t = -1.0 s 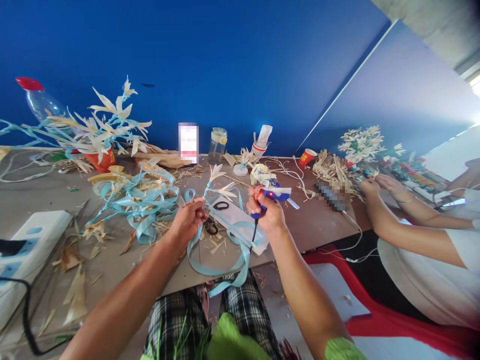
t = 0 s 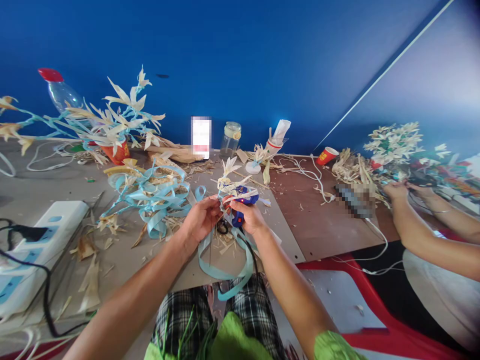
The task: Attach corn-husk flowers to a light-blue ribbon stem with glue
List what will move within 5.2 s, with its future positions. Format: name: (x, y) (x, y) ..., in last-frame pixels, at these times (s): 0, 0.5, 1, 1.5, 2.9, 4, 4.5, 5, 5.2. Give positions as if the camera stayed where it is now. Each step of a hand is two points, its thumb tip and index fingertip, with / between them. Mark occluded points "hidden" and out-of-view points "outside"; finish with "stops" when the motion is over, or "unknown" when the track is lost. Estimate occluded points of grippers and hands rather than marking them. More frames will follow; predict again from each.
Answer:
blue hot glue gun: (242, 200) (242, 200) (241, 205) (243, 205) hidden (243, 205) (245, 206) (267, 195) (256, 202)
right hand: (230, 204)/(227, 201) (230, 206)/(228, 202) (234, 215)/(231, 204) (235, 216)/(231, 199) unknown

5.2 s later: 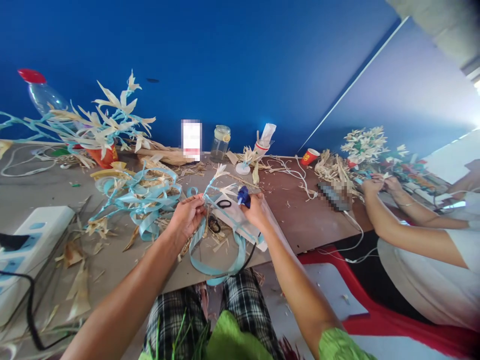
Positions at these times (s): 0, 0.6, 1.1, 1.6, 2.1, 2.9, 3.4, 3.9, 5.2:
blue hot glue gun: (244, 197) (239, 210) stops
flower stem with light-blue ribbon: (205, 193) (206, 194) (206, 193) (205, 194) (206, 196) (207, 196) (207, 195) (206, 195) (214, 198)
corn-husk flower: (248, 156) (248, 156) (246, 154) (240, 162) (222, 186) (218, 187) (218, 188) (217, 190) (228, 186)
right hand: (240, 205)/(244, 200) (247, 168)/(246, 170) (241, 167)/(241, 169) unknown

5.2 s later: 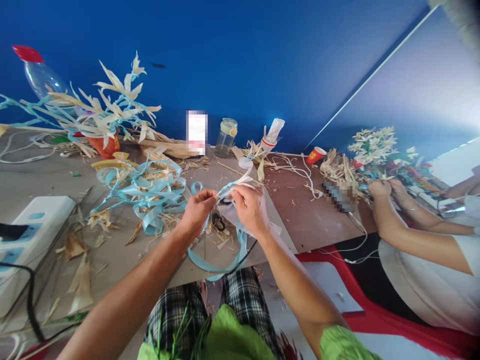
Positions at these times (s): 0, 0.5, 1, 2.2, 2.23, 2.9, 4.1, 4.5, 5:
corn-husk flower: (246, 182) (243, 189) hidden (240, 180) (240, 181) (240, 177) (234, 181) (231, 180) (236, 174)

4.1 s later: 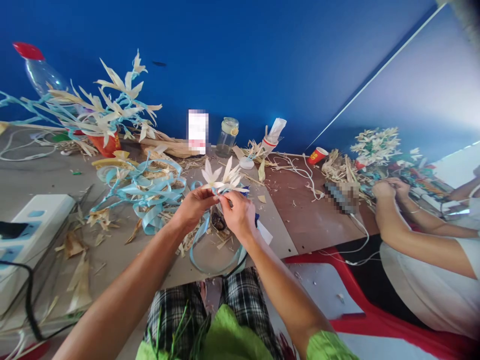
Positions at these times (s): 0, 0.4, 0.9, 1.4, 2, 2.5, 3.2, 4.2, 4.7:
flower stem with light-blue ribbon: (216, 190) (215, 192) (216, 190) (212, 190) (214, 191) (213, 192) (222, 191) (216, 193) (202, 185)
corn-husk flower: (234, 181) (232, 180) (236, 174) (216, 173) (218, 175) (217, 179) (242, 186) (238, 204) (223, 177)
left hand: (223, 200)/(220, 197) (222, 200)/(220, 197) (221, 198)/(218, 194) (217, 195)/(211, 193) (219, 194)/(212, 193) (221, 197)/(217, 195) (229, 202)/(224, 201) (222, 194)/(218, 198) (210, 185)/(204, 189)
right hand: (221, 196)/(221, 202) (224, 198)/(223, 202) (224, 197)/(221, 203) (217, 198)/(217, 201) (228, 200)/(226, 203) (223, 208)/(220, 210) (230, 198)/(226, 202) (218, 198)/(223, 205) (242, 235)/(240, 232)

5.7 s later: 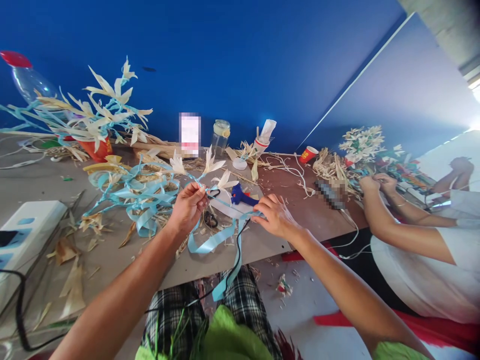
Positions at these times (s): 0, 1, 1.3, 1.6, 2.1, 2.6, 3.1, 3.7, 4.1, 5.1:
blue hot glue gun: (241, 196) (233, 180) (231, 177) (229, 181) stops
flower stem with light-blue ribbon: (201, 185) (197, 192) (199, 190) (201, 189) (196, 185) (190, 183) (186, 181) (187, 183) (201, 183) (199, 183)
corn-husk flower: (224, 183) (218, 206) (220, 197) (222, 190) (216, 186) (211, 183) (209, 185) (207, 186) (227, 184) (220, 175)
flat white and blue packet: (233, 206) (228, 195) (225, 192) (231, 197) stops
left hand: (209, 188)/(202, 191) (201, 202)/(199, 199) unknown
right hand: (251, 218)/(252, 213) (242, 188)/(242, 186) (246, 180)/(250, 179) (240, 211)/(238, 208) (230, 217)/(229, 214) (230, 215)/(232, 216) (227, 220)/(226, 212) (267, 237)/(263, 249) (245, 195)/(239, 195) (204, 191)/(203, 186)

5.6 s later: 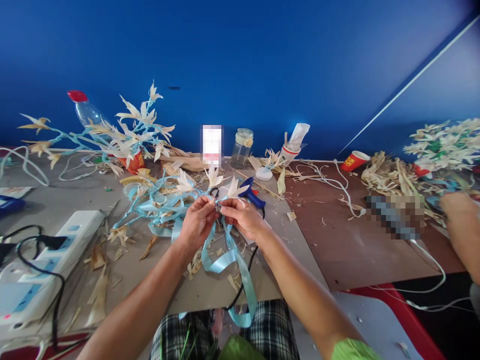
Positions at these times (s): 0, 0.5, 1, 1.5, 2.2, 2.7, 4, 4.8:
left hand: (218, 200)/(212, 203) (213, 199)/(208, 202) (216, 200)/(211, 203) (215, 200)/(210, 203) (216, 202)/(210, 203) (220, 205)/(215, 203) (220, 203)/(215, 206) (224, 208)/(222, 208)
right hand: (220, 209)/(222, 207) (222, 205)/(222, 211) (222, 205)/(225, 211) (222, 207)/(218, 212) (224, 211)/(222, 208) (227, 214)/(224, 214) (221, 213)/(219, 217) (225, 211)/(223, 214)

